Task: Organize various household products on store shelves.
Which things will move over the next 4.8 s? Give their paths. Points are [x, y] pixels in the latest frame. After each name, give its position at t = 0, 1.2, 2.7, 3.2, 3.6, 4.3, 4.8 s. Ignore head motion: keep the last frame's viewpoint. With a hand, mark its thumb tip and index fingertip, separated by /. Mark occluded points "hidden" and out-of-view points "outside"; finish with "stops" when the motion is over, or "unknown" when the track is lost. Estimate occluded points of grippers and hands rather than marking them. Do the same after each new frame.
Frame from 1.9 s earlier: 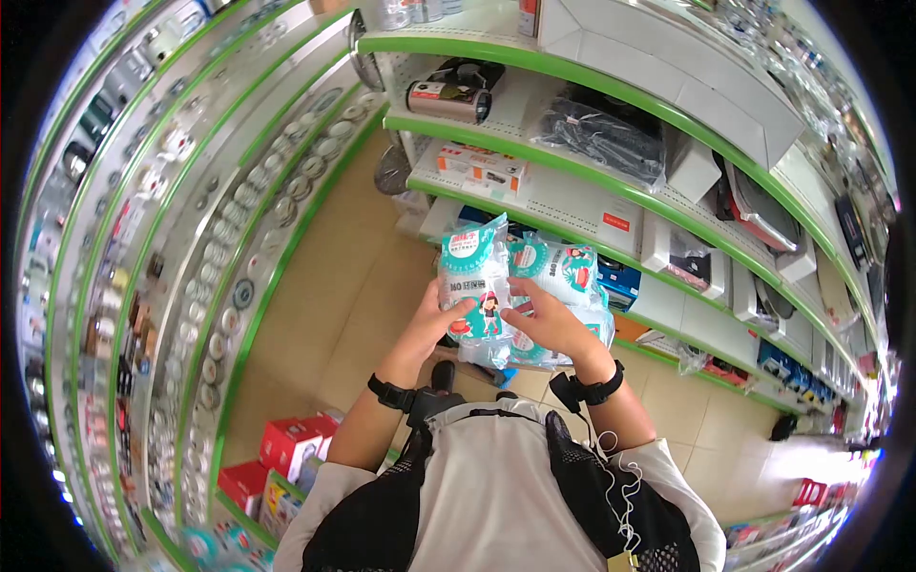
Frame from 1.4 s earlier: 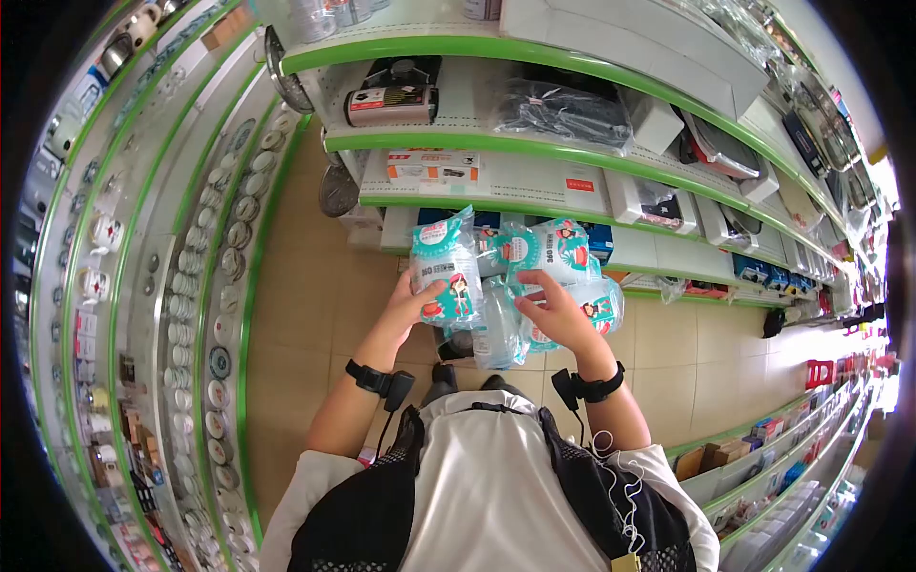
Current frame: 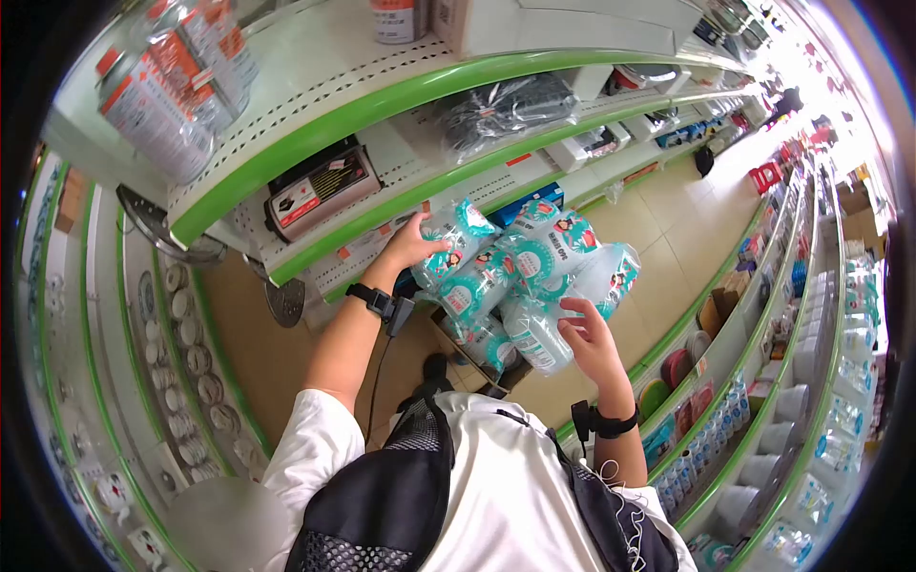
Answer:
teal pack of plastic cups: [451, 240] [471, 231] stops
teal pack of plastic cups: outside outside outside outside outside outside [693, 546]
left hand: [448, 242]/[429, 212] [469, 243]/[456, 202] [486, 260]/[495, 248] [649, 400]/[658, 393] [679, 532]/[680, 533] outside/[685, 566] [679, 543]/[695, 519]
right hand: [559, 322]/[563, 301] [577, 305]/[581, 292] [603, 337]/[607, 324] [685, 466]/[691, 455] outside outside [666, 557]/[679, 553]

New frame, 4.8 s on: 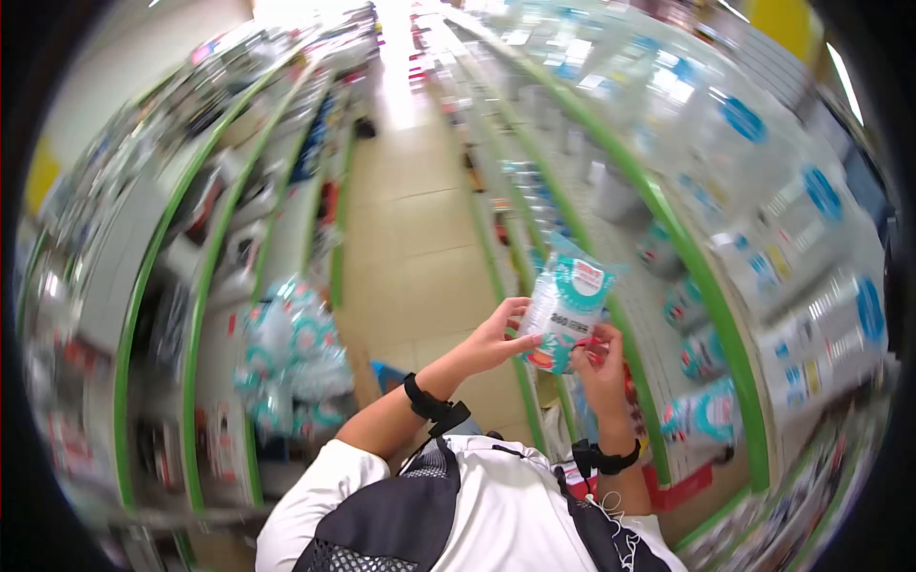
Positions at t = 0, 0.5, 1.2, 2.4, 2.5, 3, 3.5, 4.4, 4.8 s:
teal pack of plastic cups: [567, 310] [319, 395] [233, 429] [220, 373] [223, 372] [226, 341] [239, 338] [233, 346] [240, 346]
left hand: [540, 336]/[532, 298] [317, 441]/[296, 406] [225, 449]/[222, 436] [218, 392]/[196, 383] [217, 383]/[199, 376] [212, 342]/[210, 343] [230, 340]/[215, 340] [216, 365]/[207, 364] [216, 425]/[218, 420]
right hand: [574, 350]/[592, 324] [346, 422]/[344, 383] [235, 464]/[225, 442] [254, 410]/[256, 395] [259, 407]/[260, 393] [254, 380]/[254, 364] [260, 358]/[260, 343] [266, 372]/[267, 357] [249, 402]/[248, 387]

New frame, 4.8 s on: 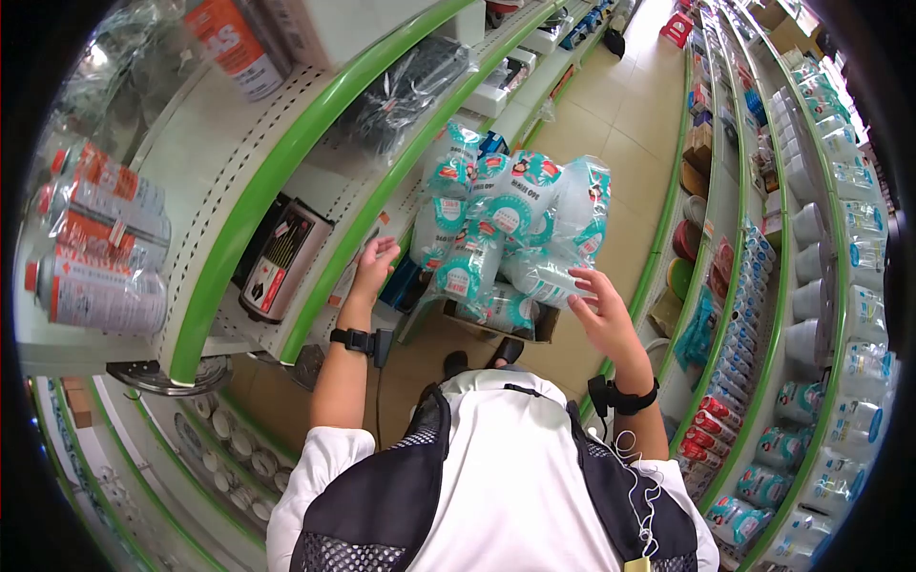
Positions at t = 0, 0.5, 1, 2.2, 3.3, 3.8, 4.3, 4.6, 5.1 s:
teal pack of plastic cups: [739, 521] [739, 521] [739, 521] [751, 495] [668, 402] [540, 322] [534, 315] stops
left hand: [395, 242]/[393, 233] [400, 289]/[404, 283] [506, 281]/[514, 277] [754, 479]/[765, 473] [648, 396]/[638, 379] [503, 320]/[502, 308] [502, 316]/[490, 302] [502, 315]/[488, 305] [500, 321]/[491, 312]
right hand: [570, 293]/[572, 269] [559, 332]/[562, 308] [649, 376]/[657, 357] [735, 510]/[739, 518] [668, 435]/[687, 397] [555, 353]/[573, 310] [554, 341]/[568, 304] [556, 340]/[572, 304] [559, 335]/[568, 308]

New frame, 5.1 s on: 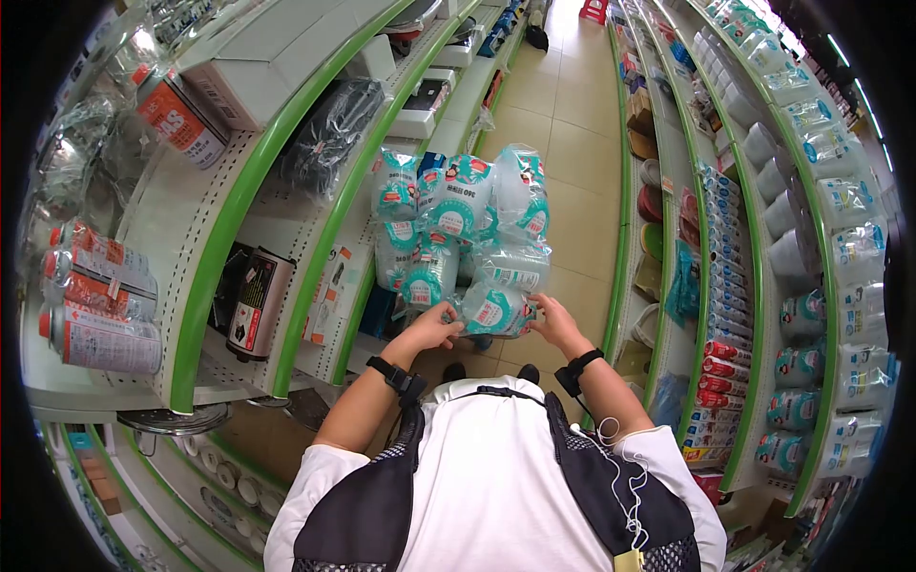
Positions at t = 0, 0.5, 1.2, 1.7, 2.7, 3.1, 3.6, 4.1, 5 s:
teal pack of plastic cups: [781, 452] [781, 452] [781, 452] [781, 452] [775, 459] [770, 433] [649, 322] [451, 256] [412, 248]
left hand: [463, 322]/[455, 316] [441, 302]/[433, 301] [674, 313]/[675, 317] [773, 400]/[772, 401] [781, 437]/[787, 440] [760, 423]/[770, 412] [622, 330]/[625, 307] [407, 269]/[415, 252] [388, 255]/[390, 245]
right hand: [528, 323]/[531, 295] [548, 328]/[562, 301] [730, 383]/[742, 372] [762, 460]/[768, 463] [771, 469]/[770, 466] [771, 447]/[765, 432] [658, 333]/[657, 310] [456, 263]/[480, 240] [419, 263]/[442, 230]

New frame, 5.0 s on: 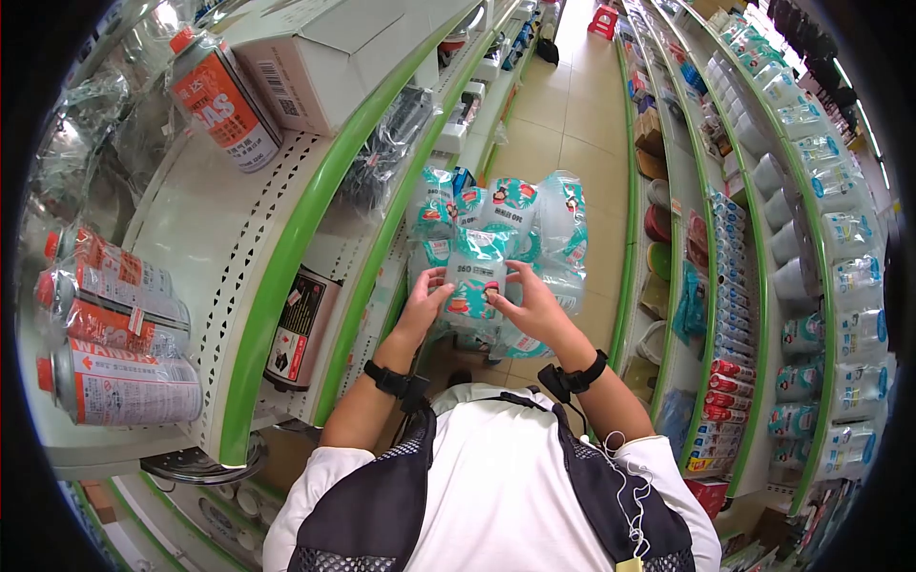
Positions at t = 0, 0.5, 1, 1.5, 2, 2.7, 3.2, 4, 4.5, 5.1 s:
teal pack of plastic cups: [477, 276] [411, 281] [406, 293] [406, 286] [404, 271] [404, 275] [400, 266] [404, 258] stops
left hand: [449, 282]/[447, 269] [390, 297]/[389, 287] [394, 309]/[391, 300] [398, 295]/[390, 287] [398, 291]/[389, 283] [406, 299]/[391, 294] [393, 293]/[383, 290] [400, 293]/[397, 284] [489, 272]/[496, 267] [714, 378]/[716, 378]
right hand: [492, 295]/[511, 260] [427, 301]/[433, 270] [422, 317]/[415, 290] [424, 313]/[415, 284] [422, 307]/[414, 271] [430, 303]/[418, 265] [426, 309]/[415, 275] [422, 284]/[415, 246] [623, 314]/[631, 292] [723, 455]/[733, 445]

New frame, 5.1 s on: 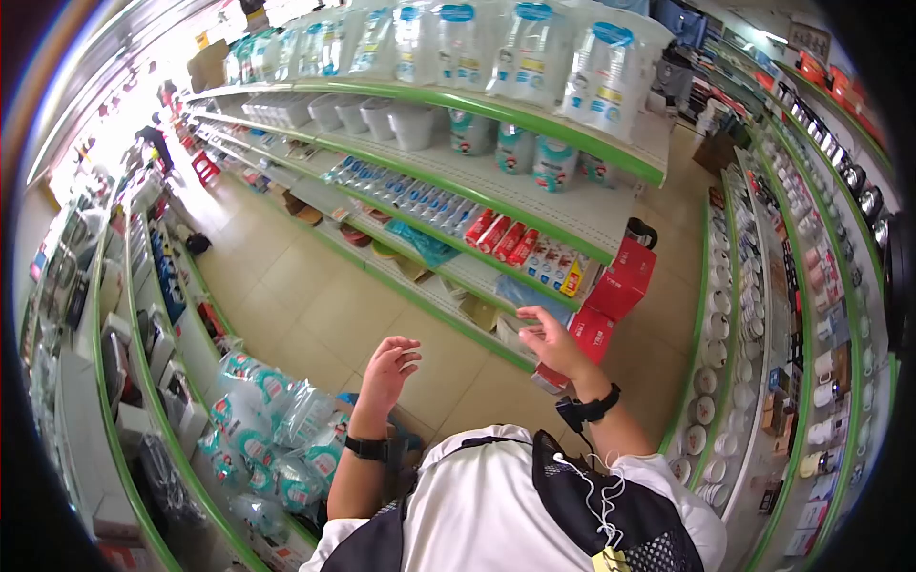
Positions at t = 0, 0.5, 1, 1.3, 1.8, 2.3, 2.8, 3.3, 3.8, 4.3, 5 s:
teal pack of plastic cups: [554, 164] [554, 164] [554, 164] [541, 153] [551, 166] [466, 266] [266, 445] [237, 508] [239, 500] [235, 512] [231, 515]
left hand: [398, 346]/[404, 339] [519, 259]/[525, 253] [513, 171]/[518, 163] [525, 143]/[528, 137] [527, 167]/[531, 152] [455, 301]/[436, 269] [287, 476]/[264, 459] [260, 530]/[252, 521] stops
right hand: [521, 333]/[519, 310] [621, 326]/[624, 310] [590, 211]/[596, 200] [560, 154]/[566, 141] [567, 175]/[580, 160] [493, 278]/[492, 248] [299, 442]/[273, 412] [251, 506]/[237, 487] [255, 499]/[249, 479] [248, 510]/[240, 492] [252, 504]/[240, 493]

